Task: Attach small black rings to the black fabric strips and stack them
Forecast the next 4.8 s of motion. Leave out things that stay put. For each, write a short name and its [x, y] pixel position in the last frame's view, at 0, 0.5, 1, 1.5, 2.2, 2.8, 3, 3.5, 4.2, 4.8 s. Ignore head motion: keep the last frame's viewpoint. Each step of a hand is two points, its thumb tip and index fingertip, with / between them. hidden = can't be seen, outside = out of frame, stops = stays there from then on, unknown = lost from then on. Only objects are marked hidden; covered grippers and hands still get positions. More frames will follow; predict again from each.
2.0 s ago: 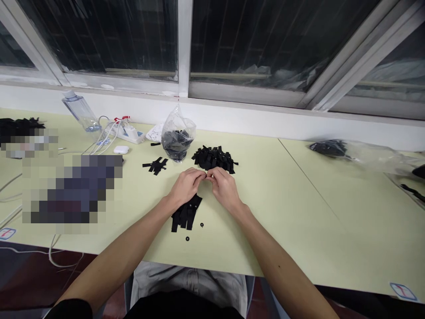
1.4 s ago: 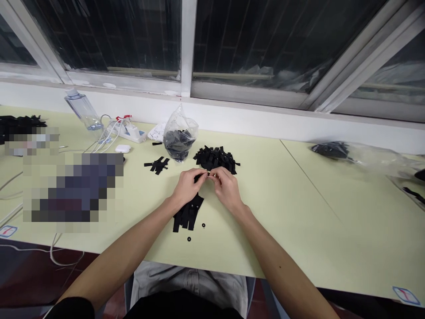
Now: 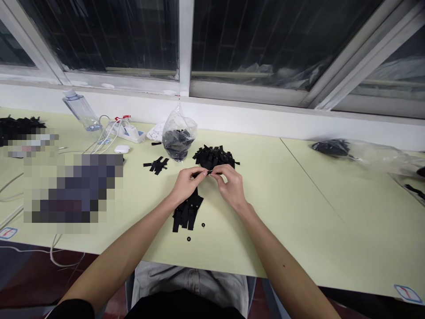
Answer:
black fabric strip: [201, 174] [204, 179] [208, 192] [209, 189] [214, 181] [201, 174] [201, 174] [208, 177] stops
small black ring: hidden hidden hidden [211, 184] [211, 184] [211, 184] [211, 184] [212, 175] hidden hidden
left hand: [207, 173]/[210, 174] [209, 173]/[210, 174] [210, 184]/[212, 184] [206, 180]/[209, 180] [213, 183]/[213, 185] [202, 173]/[205, 168] [202, 173]/[207, 169] [207, 180]/[214, 169] [208, 181]/[214, 165] [209, 183]/[216, 166]
right hand: [217, 174]/[212, 176] [215, 174]/[212, 177] [216, 186]/[215, 189] [217, 185]/[215, 188] [220, 176]/[217, 173] [213, 182]/[211, 182] [213, 184]/[211, 187] [212, 176]/[212, 176] [212, 175]/[212, 174] [213, 173]/[214, 172]

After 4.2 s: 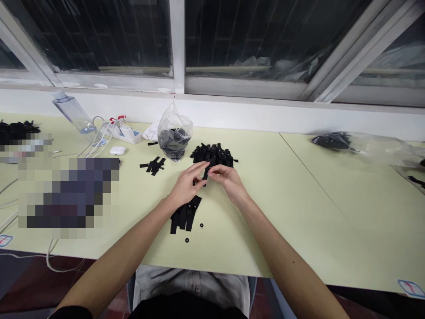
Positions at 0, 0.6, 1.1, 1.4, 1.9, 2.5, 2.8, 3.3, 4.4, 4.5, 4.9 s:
black fabric strip: [206, 175] [207, 177] [206, 178] [207, 178] [207, 178] [214, 171] [213, 172] [211, 174] [205, 180] stops
left hand: [205, 181]/[211, 164] [207, 182]/[213, 165] [207, 183]/[213, 166] [207, 183]/[214, 166] [207, 183]/[214, 167] [204, 175]/[209, 163] [203, 180]/[204, 180] [200, 180]/[202, 181] [204, 173]/[207, 173] stops
right hand: [209, 174]/[210, 173] [210, 172]/[211, 171] [210, 173]/[210, 172] [210, 173]/[212, 172] [210, 173]/[210, 170] [222, 166]/[226, 164] [222, 166]/[225, 166] [217, 170]/[217, 169] [208, 175]/[210, 176] stops

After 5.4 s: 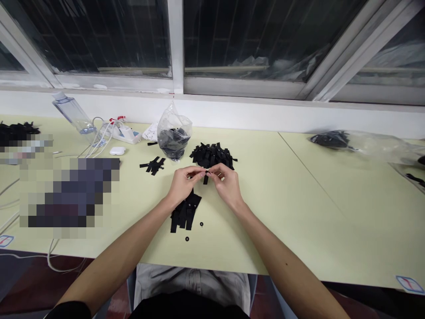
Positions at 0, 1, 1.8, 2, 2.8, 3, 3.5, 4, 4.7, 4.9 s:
black fabric strip: [207, 178] [206, 177] [219, 145] hidden hidden hidden hidden hidden hidden hidden
black fabric strip: hidden hidden [191, 183] [191, 183] [197, 184] [199, 177] [202, 171] [195, 172] stops
left hand: [205, 174]/[207, 173] [208, 176]/[208, 170] [193, 164]/[193, 156] [188, 161]/[188, 154] [199, 170]/[202, 166] [206, 177]/[209, 176] [201, 172]/[207, 169] [201, 171]/[203, 169] [203, 172]/[205, 169] [204, 172]/[206, 170]
right hand: [210, 173]/[209, 174] [209, 172]/[210, 173] [215, 140]/[217, 138] [199, 175]/[199, 177] [206, 176]/[202, 179] [211, 172]/[206, 173] [213, 170]/[207, 170] [205, 175]/[199, 174] [209, 172]/[206, 172] [210, 172]/[207, 173]

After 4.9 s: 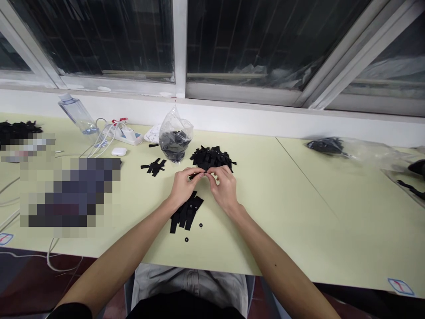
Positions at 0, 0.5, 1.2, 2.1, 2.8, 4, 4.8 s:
black fabric strip: [197, 175] [201, 179] [200, 184] [196, 188] [201, 178] [199, 176] [196, 176]
small black ring: hidden hidden hidden hidden hidden [240, 229] [213, 199]
left hand: [204, 175]/[206, 172] [203, 173]/[205, 176] [202, 177]/[208, 179] [203, 177]/[206, 182] [203, 177]/[205, 178] [197, 175]/[201, 175] [190, 176]/[202, 178]
right hand: [209, 174]/[207, 176] [209, 175]/[208, 178] [208, 177]/[208, 180] [209, 178]/[206, 182] [215, 174]/[212, 176] [239, 244]/[242, 211] [211, 197]/[220, 199]

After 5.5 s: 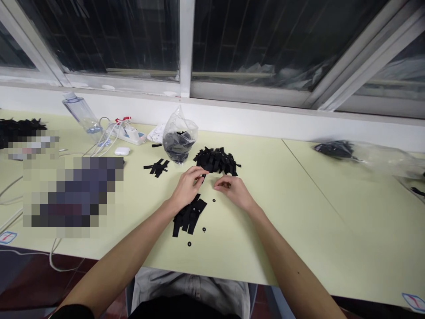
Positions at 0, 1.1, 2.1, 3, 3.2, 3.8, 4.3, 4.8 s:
black fabric strip: [202, 179] [213, 181] [230, 179] [222, 181] [215, 176] [211, 180] [206, 183] [207, 183]
small black ring: [214, 200] [214, 200] [216, 201] [216, 200] [216, 199] [203, 173] [206, 174] hidden
left hand: [203, 178]/[211, 174] [212, 186]/[220, 176] [220, 202]/[217, 199] [218, 201]/[214, 200] [217, 201]/[213, 203] [204, 173]/[204, 175] [204, 174]/[206, 173] [206, 176]/[208, 175]
right hand: [215, 187]/[215, 189] [214, 182]/[216, 183] [232, 173]/[236, 176] [223, 174]/[228, 175] [218, 168]/[221, 165] [211, 178]/[213, 177] stops

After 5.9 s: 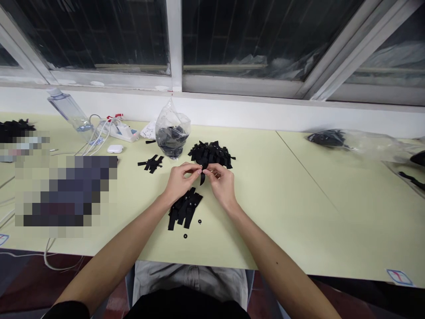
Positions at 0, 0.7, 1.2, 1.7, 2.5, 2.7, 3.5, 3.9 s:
black fabric strip: [203, 175] [202, 178] [206, 165] [214, 147] hidden hidden hidden hidden
black fabric strip: hidden hidden hidden [192, 193] [195, 194] [195, 187] [199, 181] [191, 175]
left hand: [201, 172]/[203, 170] [204, 173]/[204, 172] [199, 168]/[200, 168] [194, 166]/[195, 166] [191, 163]/[194, 161] [192, 164]/[196, 162] [203, 173]/[204, 175] [196, 164]/[196, 167]
right hand: [206, 170]/[205, 171] [206, 172]/[205, 173] [210, 165]/[209, 169] [214, 141]/[215, 141] [197, 185]/[196, 188] [199, 181]/[198, 182] [207, 172]/[207, 172] [211, 170]/[213, 166]

